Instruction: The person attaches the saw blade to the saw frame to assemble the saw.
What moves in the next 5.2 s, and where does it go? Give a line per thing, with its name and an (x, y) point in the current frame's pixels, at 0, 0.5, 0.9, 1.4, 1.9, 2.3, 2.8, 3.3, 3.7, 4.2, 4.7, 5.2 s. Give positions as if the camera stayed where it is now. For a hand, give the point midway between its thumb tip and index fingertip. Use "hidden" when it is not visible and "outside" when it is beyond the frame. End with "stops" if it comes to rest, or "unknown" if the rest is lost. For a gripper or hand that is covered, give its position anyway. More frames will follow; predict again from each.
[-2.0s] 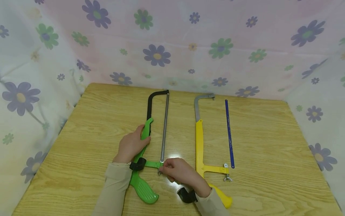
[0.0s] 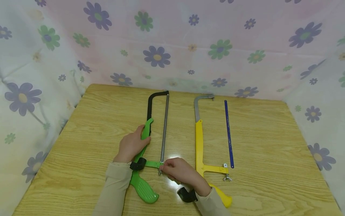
blue saw blade: (229, 134) (229, 134) (229, 134) (229, 134) (229, 134) (229, 134) (229, 134) (229, 134) (229, 134) (232, 134) (236, 136) (240, 136)
left hand: (150, 131) (150, 131) (150, 132) (153, 129) (166, 132) (185, 137) (207, 153) (219, 164) (223, 171) stops
right hand: (167, 173) (169, 173) (167, 173) (168, 166) (198, 145) (223, 135) (238, 133) (246, 136) (240, 140) (236, 144) (245, 146) (250, 147)

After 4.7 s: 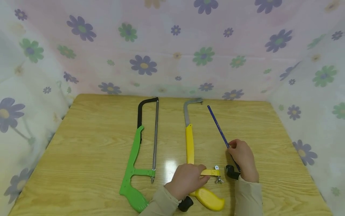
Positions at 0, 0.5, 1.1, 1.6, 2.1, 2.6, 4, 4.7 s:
blue saw blade: (224, 137) (227, 138) (228, 138) (226, 140) (227, 135) (224, 132) (211, 134) (210, 135)
right hand: (233, 147) (238, 147) (239, 148) (235, 152) (233, 146) (227, 143) (216, 144) (216, 144)

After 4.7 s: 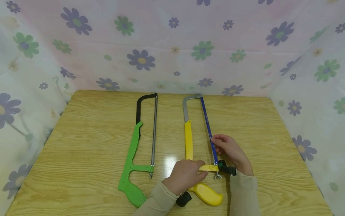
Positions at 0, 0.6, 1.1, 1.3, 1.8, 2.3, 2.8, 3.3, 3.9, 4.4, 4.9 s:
right hand: (215, 140) (215, 141) (218, 151) (218, 154) (217, 155) (217, 155) (218, 157) (225, 166) (224, 176) (222, 178) (222, 178)

